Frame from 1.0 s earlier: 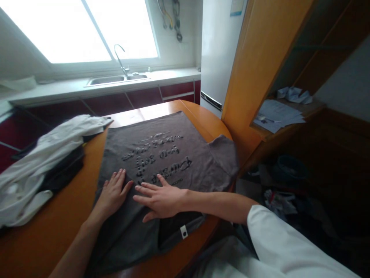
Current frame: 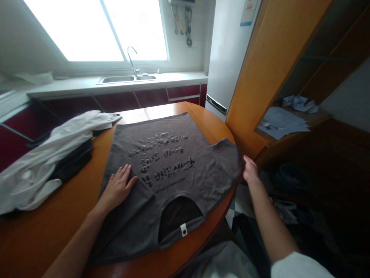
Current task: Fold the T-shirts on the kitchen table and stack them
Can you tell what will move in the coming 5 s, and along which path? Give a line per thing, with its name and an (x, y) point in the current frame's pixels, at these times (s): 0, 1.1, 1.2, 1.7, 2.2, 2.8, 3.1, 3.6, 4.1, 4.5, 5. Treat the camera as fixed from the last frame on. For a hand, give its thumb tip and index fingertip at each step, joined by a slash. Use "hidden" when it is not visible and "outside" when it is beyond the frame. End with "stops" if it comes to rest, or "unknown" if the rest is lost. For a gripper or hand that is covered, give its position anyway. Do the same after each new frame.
left hand: (134, 177)/(131, 166) (135, 177)/(132, 166) (136, 177)/(132, 166) (136, 178)/(132, 167) (136, 177)/(132, 166) (135, 176)/(132, 165) (136, 177)/(132, 166) (140, 178)/(134, 167) (142, 180)/(136, 167) (141, 180)/(136, 167) unknown
right hand: (242, 154)/(240, 155) (207, 165)/(199, 159) (205, 159)/(198, 152) (196, 149)/(197, 148) (206, 146)/(202, 145) (219, 151)/(218, 137) (191, 168)/(192, 153) (189, 164)/(194, 151) (192, 157)/(200, 144) (196, 155)/(206, 146) (192, 159)/(201, 148)

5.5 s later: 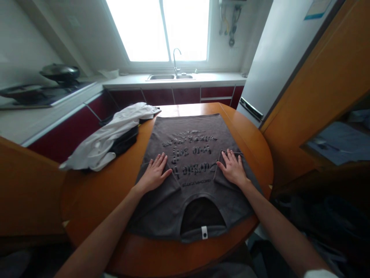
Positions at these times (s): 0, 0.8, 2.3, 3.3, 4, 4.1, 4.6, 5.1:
dark gray printed T-shirt: (191, 162) (191, 162) (191, 162) (191, 162) (195, 165) (194, 165) (194, 160) (192, 151)
left hand: (170, 169)/(168, 157) (175, 205)/(180, 186) (126, 245)/(130, 230) (126, 232)/(131, 227) (128, 232)/(136, 227) (128, 229)/(136, 223) (130, 184)/(133, 187) (150, 152)/(149, 155)
right hand: (218, 161)/(223, 152) (220, 183)/(219, 169) (254, 212)/(249, 203) (253, 208)/(250, 206) (257, 207)/(252, 204) (256, 205)/(253, 204) (249, 166)/(246, 165) (232, 143)/(233, 146)

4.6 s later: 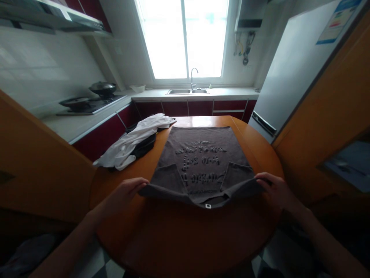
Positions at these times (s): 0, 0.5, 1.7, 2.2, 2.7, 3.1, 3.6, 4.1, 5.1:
dark gray printed T-shirt: (202, 168) (202, 160) (203, 155) stops
left hand: (146, 184)/(148, 187) (165, 157)/(164, 160) (173, 149)/(174, 147) (198, 157)/(196, 148) unknown
right hand: (256, 180)/(254, 180) (241, 156)/(242, 159) (233, 144)/(233, 145) (208, 152)/(212, 145) (226, 152)/(231, 146) (216, 154)/(219, 146) (219, 153)/(224, 146) (226, 154)/(231, 148) (245, 174)/(243, 168)

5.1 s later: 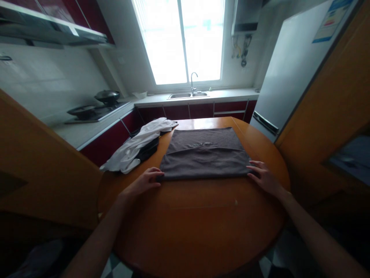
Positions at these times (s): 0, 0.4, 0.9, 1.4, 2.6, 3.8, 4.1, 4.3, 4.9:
dark gray printed T-shirt: (205, 154) (204, 155) (204, 167) (201, 194) (201, 173) stops
left hand: (161, 184)/(165, 175) (161, 177)/(164, 175) (148, 194)/(152, 191) (114, 221)/(122, 217) (160, 156)/(159, 157) (203, 164)/(201, 156) (203, 163)/(201, 155) (203, 164)/(201, 156) (185, 159)/(182, 153)
right hand: (249, 173)/(246, 167) (251, 173)/(248, 171) (263, 187)/(260, 186) (291, 203)/(286, 199) (232, 148)/(232, 150) (213, 156)/(216, 147) (225, 150)/(230, 144) (230, 150)/(235, 145) (220, 155)/(221, 149)

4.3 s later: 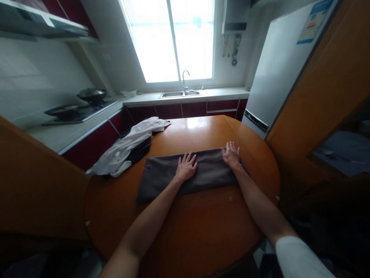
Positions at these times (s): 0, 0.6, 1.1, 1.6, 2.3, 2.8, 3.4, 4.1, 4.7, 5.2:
dark gray printed T-shirt: (197, 174) (197, 174) (197, 174) (197, 174) (197, 174) (197, 174) (195, 173) (194, 172) (211, 166) (209, 166)
left hand: (197, 163)/(196, 155) (179, 159)/(176, 153) (164, 156)/(159, 152) (187, 160)/(184, 152) (187, 163)/(185, 156) (145, 182)/(140, 182) (148, 185)/(146, 184) (150, 166)/(150, 167) (208, 174)/(206, 160) (180, 164)/(183, 163)
right hand: (224, 148)/(229, 143) (214, 154)/(215, 148) (221, 149)/(223, 144) (212, 151)/(215, 144) (207, 159)/(210, 151) (207, 159)/(210, 152) (208, 159)/(210, 152) (207, 155)/(208, 149) (201, 153)/(204, 163) (208, 153)/(207, 158)

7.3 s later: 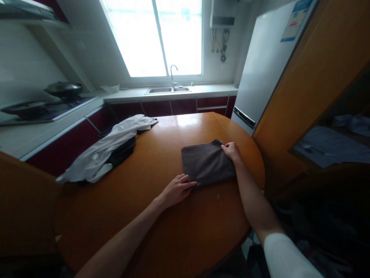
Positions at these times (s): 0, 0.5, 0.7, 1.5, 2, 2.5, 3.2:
left hand: (190, 189)/(198, 185) (180, 172)/(184, 171) (181, 164)/(186, 160) (205, 162)/(204, 152) (210, 176)/(210, 165) (201, 165)/(203, 161) (176, 152)/(179, 151)
right hand: (221, 146)/(223, 149) (213, 146)/(217, 142) (213, 147)/(218, 142) (213, 147)/(218, 142) (213, 147)/(218, 142) (213, 147)/(218, 141) (184, 183)/(190, 166)

